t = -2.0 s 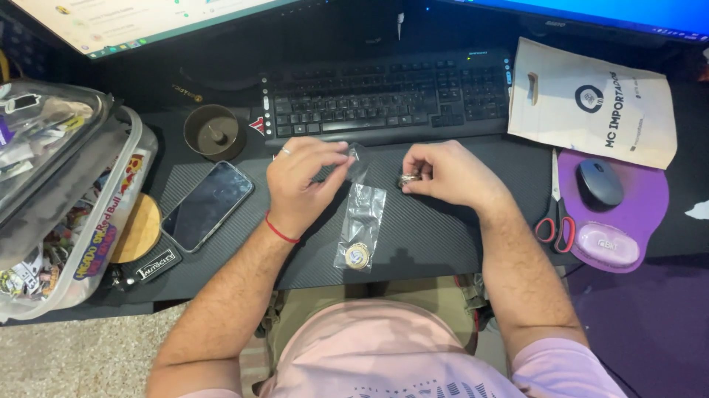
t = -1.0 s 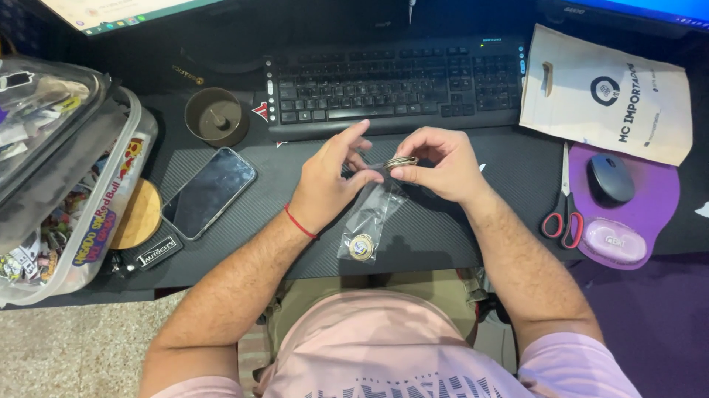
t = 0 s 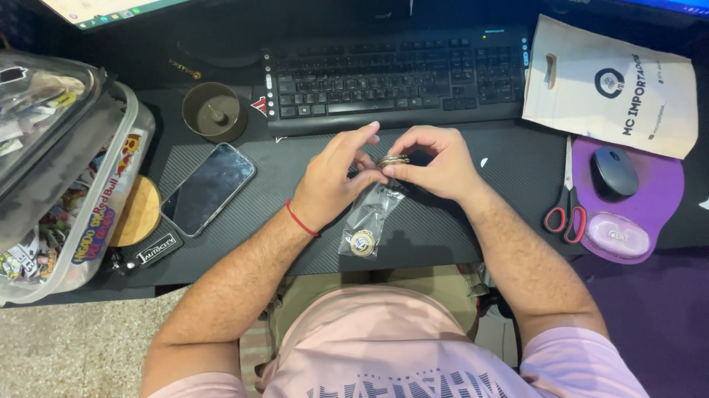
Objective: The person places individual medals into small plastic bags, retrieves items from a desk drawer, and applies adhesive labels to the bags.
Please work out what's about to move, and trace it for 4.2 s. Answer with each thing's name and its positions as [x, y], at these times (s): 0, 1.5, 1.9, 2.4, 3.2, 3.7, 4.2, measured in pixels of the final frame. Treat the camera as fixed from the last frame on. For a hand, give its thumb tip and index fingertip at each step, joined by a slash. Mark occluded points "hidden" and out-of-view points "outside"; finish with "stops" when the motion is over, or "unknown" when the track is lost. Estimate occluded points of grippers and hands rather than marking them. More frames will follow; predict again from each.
gold medal keychain: [394, 160] [373, 155] [365, 165] [365, 201] [366, 261] [345, 267] [299, 279]
small clear plastic bag: [385, 180] [372, 174] [365, 167] [363, 180] [385, 241] [354, 253] [306, 267]
white drawer with black front: hidden hidden hidden hidden hidden [82, 351] [107, 284]
left hand: [384, 174]/[375, 125] [379, 161]/[371, 126] [367, 147]/[355, 119] [386, 195]/[350, 123] [385, 260]/[381, 238] [327, 281]/[305, 262] [142, 308]/[129, 307]
right hand: [384, 173]/[390, 156] [382, 156]/[381, 148] [376, 148]/[377, 143] [387, 156]/[386, 161] [408, 232]/[413, 219] [350, 246]/[346, 243] [297, 261]/[294, 260]

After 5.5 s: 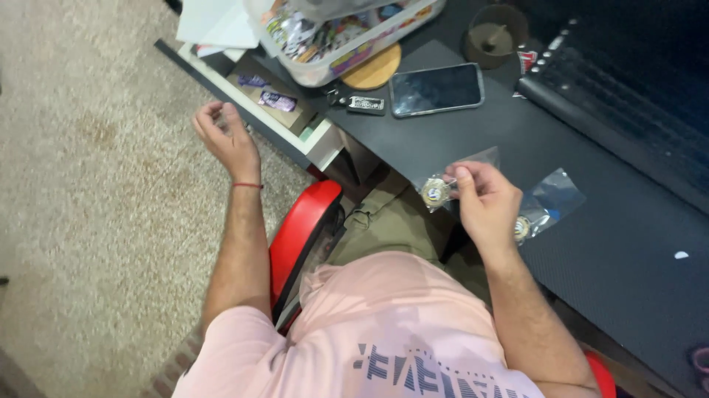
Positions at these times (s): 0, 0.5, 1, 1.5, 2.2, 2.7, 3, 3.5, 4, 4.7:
white drawer with black front: [255, 102] [267, 114] [270, 106] [250, 116] [231, 138] stops
brown cardboard box: [269, 96] [268, 101] [267, 106] [266, 110] [244, 121] [245, 115] [248, 122] [249, 116] [239, 116] [238, 117]
left hand: [227, 104]/[220, 104] [297, 123]/[280, 112] [305, 125]/[272, 96] [276, 121]/[257, 98] [262, 139]/[265, 110] [267, 139]/[278, 111] [260, 161]/[283, 127] [223, 120]/[238, 106] [237, 126]/[248, 115] [234, 159]/[238, 148]

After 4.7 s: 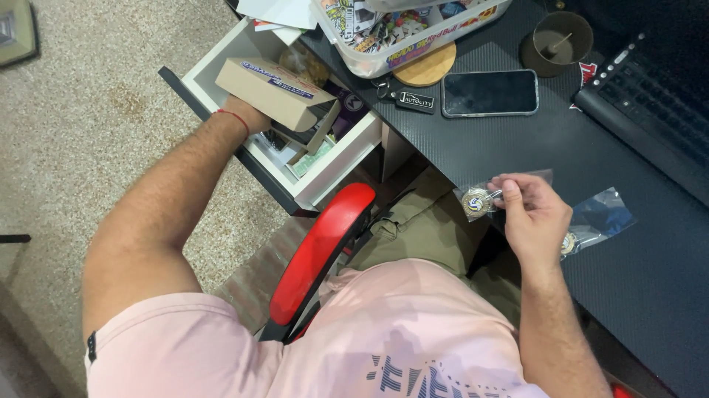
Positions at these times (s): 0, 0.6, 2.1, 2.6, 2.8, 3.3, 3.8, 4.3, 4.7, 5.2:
gold medal keychain: [476, 201] [477, 204] [539, 228] [605, 267] [598, 270] stops
small clear plastic bag: [503, 195] [500, 197] [584, 232] [650, 264] [637, 259] [625, 249] stops
white drawer with black front: [275, 122] [275, 122] [281, 122] [308, 90] [319, 91] hidden hidden hidden hidden hidden
brown cardboard box: [280, 102] [279, 104] [296, 108] hidden hidden hidden hidden hidden hidden hidden
purple sticker label: hidden hidden [226, 110] [251, 63] [255, 52] [442, 103] [675, 204] [686, 208] [692, 195] outside
purple sticker label: hidden hidden [216, 103] [237, 59] [241, 46] [402, 109] [634, 198] hidden hidden hidden
left hand: [270, 143]/[275, 133] [268, 128]/[267, 119] [215, 114]/[203, 95] [236, 64]/[220, 52] [246, 52]/[223, 50] [431, 88]/[438, 80] [621, 216]/[662, 177] [698, 194]/[704, 193] outside outside
right hand: [508, 179]/[501, 177] [506, 181]/[501, 180] [588, 215]/[579, 211] [651, 249]/[645, 241] [633, 248]/[625, 238] [697, 235]/outside [700, 209]/outside [689, 204]/[703, 185] [692, 197]/[703, 181] [675, 201]/[691, 190]

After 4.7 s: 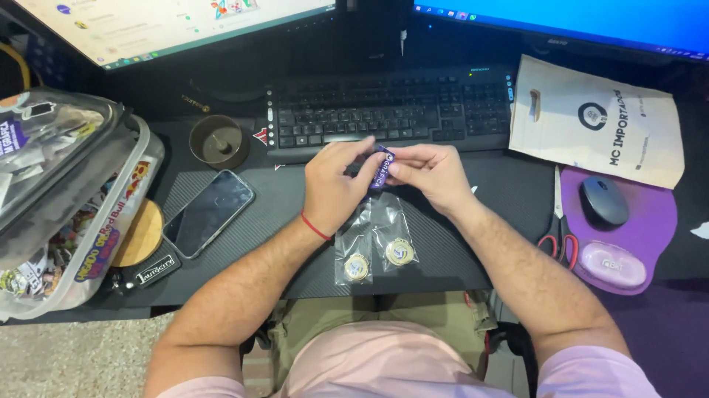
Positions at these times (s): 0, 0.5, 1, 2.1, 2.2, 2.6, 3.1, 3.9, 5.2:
purple sticker label: [381, 171] [388, 163] [389, 164] [391, 156] [388, 155] [380, 158] [381, 163] [382, 151] [385, 155]
white sticker backing paper: hidden hidden hidden hidden hidden hidden hidden [415, 168] [457, 164]
left hand: [381, 153]/[376, 137] [381, 159]/[388, 156] [381, 158]/[388, 155] [386, 162]/[391, 156] [391, 166]/[387, 157] [386, 163]/[376, 140] [387, 162]/[380, 145] [363, 146]/[365, 138] [395, 198]/[395, 190]
right hand: [388, 167]/[387, 149] [385, 176]/[387, 159] [384, 174]/[387, 156] [385, 171]/[392, 149] [386, 169]/[394, 151] [386, 171]/[388, 151] [387, 173]/[389, 155] [438, 164]/[421, 158] [398, 221]/[388, 156]

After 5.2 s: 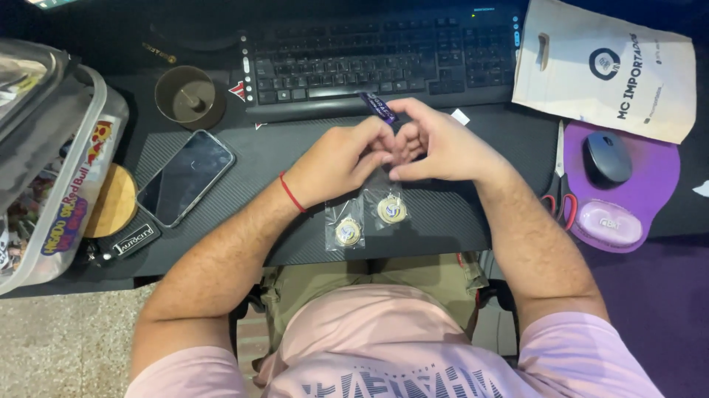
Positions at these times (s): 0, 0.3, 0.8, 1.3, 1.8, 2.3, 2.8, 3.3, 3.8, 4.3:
gold medal keychain: [391, 209] [394, 172] [386, 166] [379, 160] [380, 158] [383, 154] [383, 151] [383, 147] [379, 147] [373, 143]
small clear plastic bag: [385, 192] [393, 147] [387, 136] [381, 148] [381, 141] [385, 139] [383, 140] [383, 134] [379, 134] [376, 126]
purple sticker label: [379, 108] [411, 68] [457, 54] [425, 41] [433, 38] [418, 47] [421, 44] [426, 41] [425, 44] [406, 109]
left hand: [390, 157]/[390, 148] [400, 150]/[380, 145] [380, 138]/[392, 129] [383, 131]/[390, 126] [369, 117]/[380, 110] [362, 130]/[379, 134] [382, 123]/[383, 108] [379, 125]/[378, 116] [373, 117]/[377, 113] [365, 109]/[368, 107]
right hand: [393, 182]/[382, 110] [402, 147]/[416, 77] [397, 139]/[456, 65] [389, 129]/[424, 54] [388, 118]/[433, 50] [400, 113]/[415, 59] [392, 120]/[421, 57] [394, 115]/[426, 53] [393, 117]/[427, 55] [404, 107]/[405, 111]

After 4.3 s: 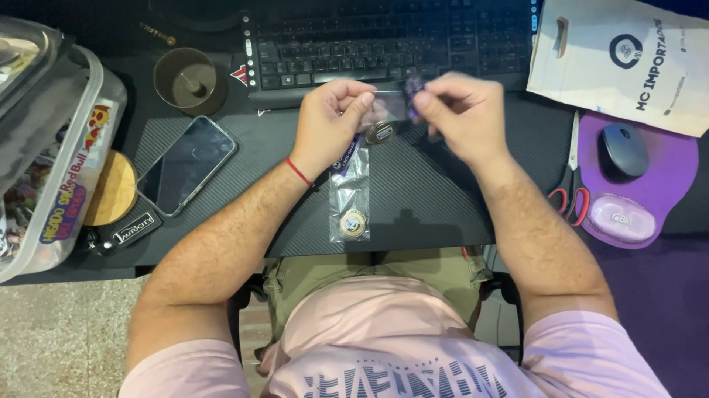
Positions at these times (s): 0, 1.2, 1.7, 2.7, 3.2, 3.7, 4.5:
small clear plastic bag: [383, 115] [374, 98] [381, 108] outside hidden hidden hidden
purple sticker label: [415, 97] [372, 101] [381, 112] hidden hidden hidden hidden
left hand: [372, 96]/[375, 95] [350, 82]/[356, 79] [387, 124]/[372, 97] [336, 60]/[341, 65] [350, 79]/[353, 76] [351, 80]/[354, 76] [351, 87]/[352, 82]
right hand: [414, 95]/[414, 99] [383, 135]/[397, 85] [374, 129]/[375, 113] outside unknown

